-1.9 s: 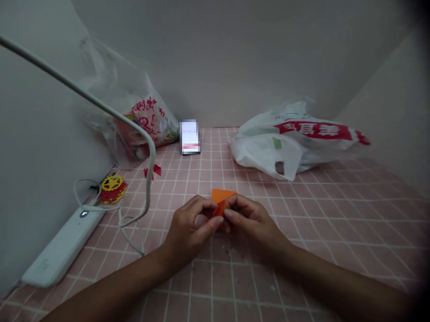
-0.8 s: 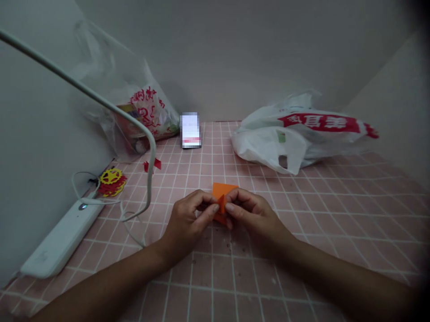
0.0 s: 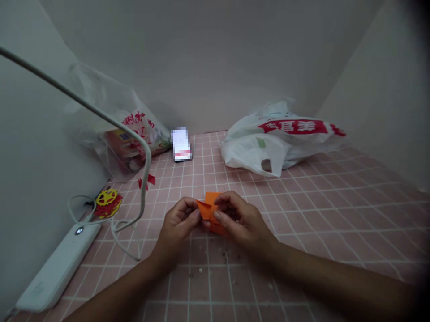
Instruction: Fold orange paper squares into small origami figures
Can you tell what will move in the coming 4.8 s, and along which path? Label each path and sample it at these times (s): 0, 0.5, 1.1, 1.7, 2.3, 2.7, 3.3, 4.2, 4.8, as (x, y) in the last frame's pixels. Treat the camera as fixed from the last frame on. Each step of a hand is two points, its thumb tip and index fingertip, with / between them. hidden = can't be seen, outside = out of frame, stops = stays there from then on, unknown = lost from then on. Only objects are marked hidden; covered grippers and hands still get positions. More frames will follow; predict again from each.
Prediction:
folded orange origami paper: (208, 211) (204, 211) (204, 211) (210, 218) (209, 221) (211, 221) (212, 220) (213, 216) (209, 216)
left hand: (204, 210)/(202, 210) (202, 206)/(196, 212) (204, 209)/(202, 214) (206, 218)/(208, 218) (205, 219)/(208, 224) (206, 219)/(208, 223) (205, 221)/(208, 225) (203, 219)/(208, 223) (201, 210)/(200, 211)
right hand: (214, 213)/(214, 209) (209, 213)/(216, 226) (204, 219)/(211, 227) (210, 223)/(214, 227) (213, 222)/(212, 230) (211, 219)/(213, 226) (211, 216)/(214, 227) (216, 210)/(222, 215) (214, 222)/(220, 218)

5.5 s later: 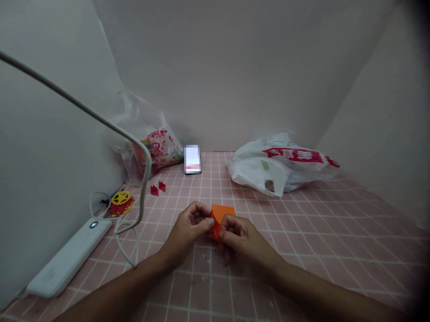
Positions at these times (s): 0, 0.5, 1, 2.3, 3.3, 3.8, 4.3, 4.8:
folded orange origami paper: (216, 226) (215, 228) (219, 233) (220, 239) (217, 240) (217, 242) (221, 247) (214, 223)
left hand: (215, 220)/(208, 216) (215, 223)/(208, 218) (218, 226)/(212, 223) (220, 227)/(215, 225) (217, 228)/(215, 229) (218, 232)/(217, 232) (221, 239)/(219, 233) (207, 219)/(206, 220)
right hand: (217, 234)/(224, 235) (213, 241)/(222, 242) (217, 219)/(221, 229) (215, 228)/(221, 228) (216, 230)/(222, 231) (216, 226)/(221, 234) (220, 231)/(222, 240) (216, 220)/(220, 225)

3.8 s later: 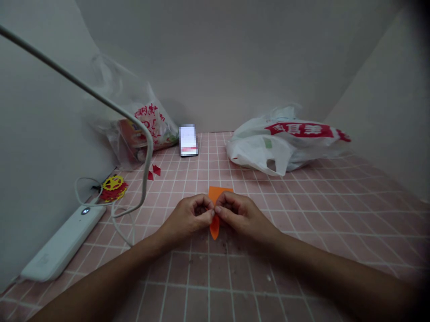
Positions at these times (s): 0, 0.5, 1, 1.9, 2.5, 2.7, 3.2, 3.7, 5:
folded orange origami paper: (215, 224) (219, 228) (211, 205) (218, 214) (216, 226) (217, 227) (217, 223) (215, 223) (214, 221)
left hand: (215, 214)/(214, 214) (219, 221)/(217, 215) (204, 201)/(202, 203) (216, 208)/(213, 208) (220, 210)/(217, 212) (221, 213)/(218, 214) (220, 209)/(217, 216) (219, 212)/(217, 215) (222, 215)/(216, 214)
right hand: (214, 208)/(219, 216) (217, 213)/(220, 222) (213, 202)/(218, 206) (222, 208)/(219, 199) (215, 214)/(211, 203) (216, 213)/(211, 202) (217, 207)/(216, 211) stops

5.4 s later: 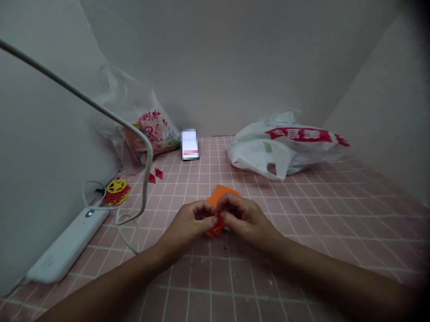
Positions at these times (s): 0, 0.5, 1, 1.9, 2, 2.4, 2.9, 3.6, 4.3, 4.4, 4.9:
folded orange origami paper: (217, 224) (216, 224) (214, 216) (218, 219) (218, 219) (218, 221) (217, 219) (215, 219) (218, 224) (219, 226) (217, 222)
left hand: (223, 219)/(219, 216) (223, 221)/(216, 218) (217, 214)/(210, 211) (221, 211)/(217, 212) (220, 208)/(218, 213) (221, 211)/(215, 214) (218, 212)/(212, 214) (215, 209)/(210, 212) (217, 216)/(217, 217) (217, 215)/(216, 217) (218, 213)/(216, 214)
right hand: (222, 214)/(217, 216) (222, 215)/(218, 217) (216, 205)/(219, 213) (218, 210)/(222, 217) (218, 209)/(222, 217) (219, 211)/(221, 218) (220, 206)/(222, 216) (215, 206)/(219, 216) (220, 214)/(223, 224) (220, 215)/(223, 224) (220, 210)/(220, 216)

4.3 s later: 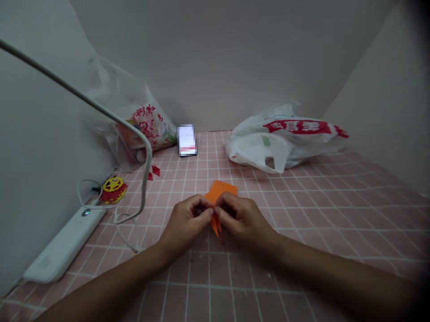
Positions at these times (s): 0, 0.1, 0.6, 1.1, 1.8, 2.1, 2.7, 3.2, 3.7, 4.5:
left hand: (214, 212)/(214, 212) (214, 211)/(214, 213) (216, 209)/(214, 210) (216, 209)/(214, 210) (213, 202)/(210, 209) (214, 204)/(212, 208) (215, 205)/(214, 210) (212, 203)/(211, 208) (213, 208)/(214, 208) (213, 203)/(212, 208)
right hand: (217, 209)/(221, 219) (217, 211)/(221, 220) (218, 206)/(217, 212) (216, 211)/(216, 217) (218, 211)/(208, 215) (216, 205)/(215, 209) (215, 208)/(217, 217) (216, 211)/(215, 216) (218, 211)/(218, 217) (219, 211)/(208, 210)

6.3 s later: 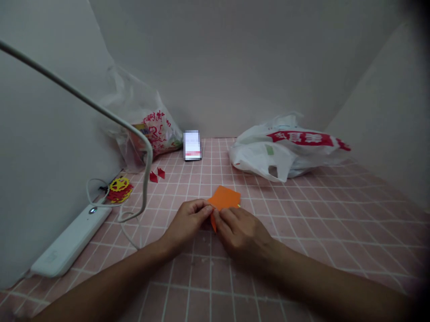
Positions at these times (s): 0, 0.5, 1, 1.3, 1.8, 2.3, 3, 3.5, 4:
right hand: (219, 223)/(212, 217) (216, 224)/(212, 219) (216, 211)/(217, 217) (218, 210)/(221, 216) stops

